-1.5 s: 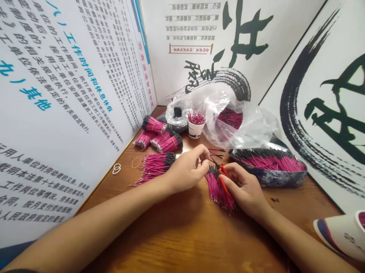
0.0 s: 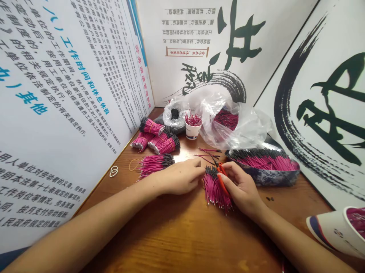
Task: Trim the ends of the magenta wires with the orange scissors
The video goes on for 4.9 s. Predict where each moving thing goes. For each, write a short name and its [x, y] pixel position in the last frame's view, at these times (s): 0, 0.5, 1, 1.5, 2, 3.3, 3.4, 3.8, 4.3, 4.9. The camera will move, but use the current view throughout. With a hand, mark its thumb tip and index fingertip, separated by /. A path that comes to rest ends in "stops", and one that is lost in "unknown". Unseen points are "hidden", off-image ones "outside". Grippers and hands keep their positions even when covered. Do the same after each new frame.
left hand: [199, 179]/[200, 182] [205, 167]/[202, 170] [201, 160]/[203, 160] [202, 160]/[203, 161] [203, 160]/[203, 161] [200, 158]/[202, 160] stops

